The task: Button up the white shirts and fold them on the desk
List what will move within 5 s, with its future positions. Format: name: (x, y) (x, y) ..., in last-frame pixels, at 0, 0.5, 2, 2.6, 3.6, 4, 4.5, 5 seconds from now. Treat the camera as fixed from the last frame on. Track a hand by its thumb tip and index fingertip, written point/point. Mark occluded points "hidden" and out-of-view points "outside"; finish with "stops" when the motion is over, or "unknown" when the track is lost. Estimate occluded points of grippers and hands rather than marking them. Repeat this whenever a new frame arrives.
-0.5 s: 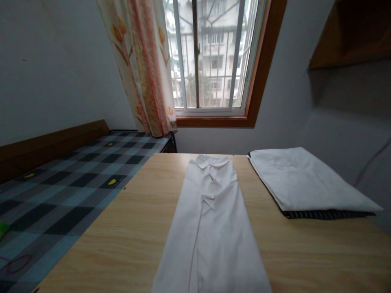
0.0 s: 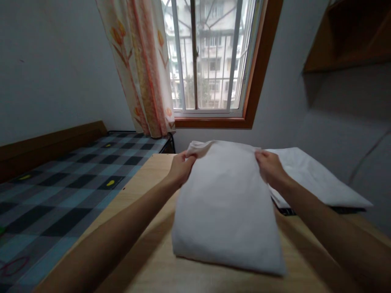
white button-up shirt: (226, 203) (223, 204) (217, 212) (220, 214) (219, 211) (220, 216) (278, 191) (292, 165)
left hand: (196, 159)/(197, 160) (193, 185)/(186, 181) (215, 184)/(211, 174) (208, 179)/(197, 170) (203, 219)/(194, 197) (195, 212)/(195, 207) (243, 201)/(240, 177) (274, 187)/(269, 172)
right hand: (254, 156)/(249, 160) (247, 179)/(246, 178) unknown

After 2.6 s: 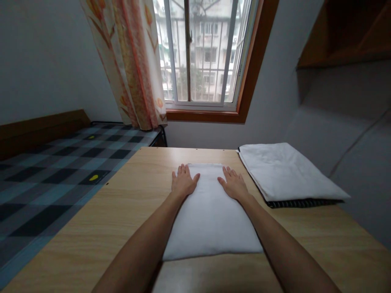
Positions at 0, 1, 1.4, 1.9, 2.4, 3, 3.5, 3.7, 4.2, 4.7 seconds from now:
white button-up shirt: (210, 210) (208, 207) (208, 213) (267, 187) (282, 161) (281, 164) stops
left hand: (198, 174)/(187, 166) (192, 215)/(183, 193) (182, 209)/(184, 203) (232, 198)/(230, 173) (263, 182)/(259, 167) (245, 175)/(246, 170) (151, 192)/(152, 152) (179, 252)/(189, 203) unknown
right hand: (219, 179)/(224, 168) (234, 211)/(235, 193) (240, 207)/(234, 199) (286, 176)/(269, 158) (292, 167)/(294, 162) (312, 178)/(311, 173) (321, 191)/(298, 157) (234, 260)/(223, 208) (230, 259)/(219, 212) (286, 168)/(291, 162)

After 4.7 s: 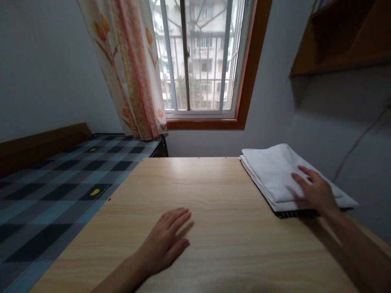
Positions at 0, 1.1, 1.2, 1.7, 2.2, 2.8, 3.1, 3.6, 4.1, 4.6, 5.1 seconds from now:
white button-up shirt: (281, 173) (219, 219) (220, 226) (223, 224) (227, 229) (239, 240) (234, 241) (231, 232) (231, 229) (222, 218) (224, 221)
left hand: (185, 241)/(194, 218) (178, 199)/(189, 197) (171, 191)/(190, 200) (215, 222)/(212, 220) (185, 196)/(184, 204) (213, 227)/(216, 204) (196, 196)/(197, 202) (143, 183)/(143, 182) (226, 197)/(223, 193) (210, 182)/(212, 182) (216, 182)/(215, 183)
right hand: (292, 176)/(296, 169) (238, 271)/(239, 275) (257, 246)/(259, 254) (236, 222)/(236, 222) (294, 189)/(293, 189) (257, 208)/(246, 191) (257, 196)/(258, 203) (339, 181)/(338, 175) (230, 180)/(226, 173) (214, 178)/(213, 180) (227, 177)/(224, 173)

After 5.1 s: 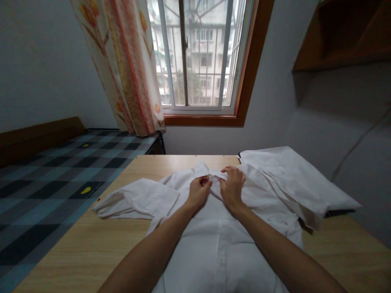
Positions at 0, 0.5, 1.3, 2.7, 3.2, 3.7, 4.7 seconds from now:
white button-up shirt: (220, 224) (220, 226) (221, 226) (223, 226) (213, 224) stops
left hand: (213, 182)/(212, 183) (216, 182)/(212, 182) (217, 182)/(215, 185) (222, 191)/(226, 195) (208, 186)/(208, 187) stops
right hand: (224, 177)/(222, 172) (216, 182)/(215, 184) (216, 183)/(216, 186) (240, 163)/(236, 168) (218, 162)/(219, 160) (210, 186)/(210, 186) (212, 186)/(212, 187)

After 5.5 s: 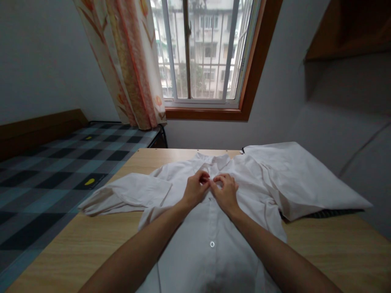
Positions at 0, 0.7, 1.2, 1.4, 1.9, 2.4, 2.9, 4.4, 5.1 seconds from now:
left hand: (211, 182)/(209, 178) (202, 175)/(202, 176) (211, 186)/(210, 187) (212, 186)/(207, 187) (212, 188)/(208, 188) (214, 189)/(212, 190) (205, 182)/(203, 182) (214, 198)/(210, 199) (216, 203)/(210, 200)
right hand: (214, 180)/(213, 182) (230, 170)/(228, 173) (220, 157)/(217, 157) (219, 177)/(216, 173) (213, 189)/(213, 191) (215, 188)/(215, 191) (226, 181)/(224, 184) (214, 199)/(214, 199) (214, 200)/(215, 203)

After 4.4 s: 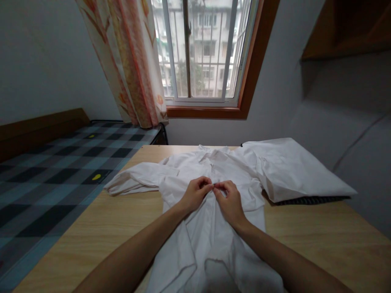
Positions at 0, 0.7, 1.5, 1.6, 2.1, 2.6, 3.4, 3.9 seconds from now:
right hand: (215, 188)/(215, 188) (215, 188)/(216, 192) (217, 187)/(217, 192) (221, 182)/(220, 186) (229, 160)/(228, 163) (216, 185)/(215, 185) (218, 184)/(218, 184) (215, 184)/(216, 187)

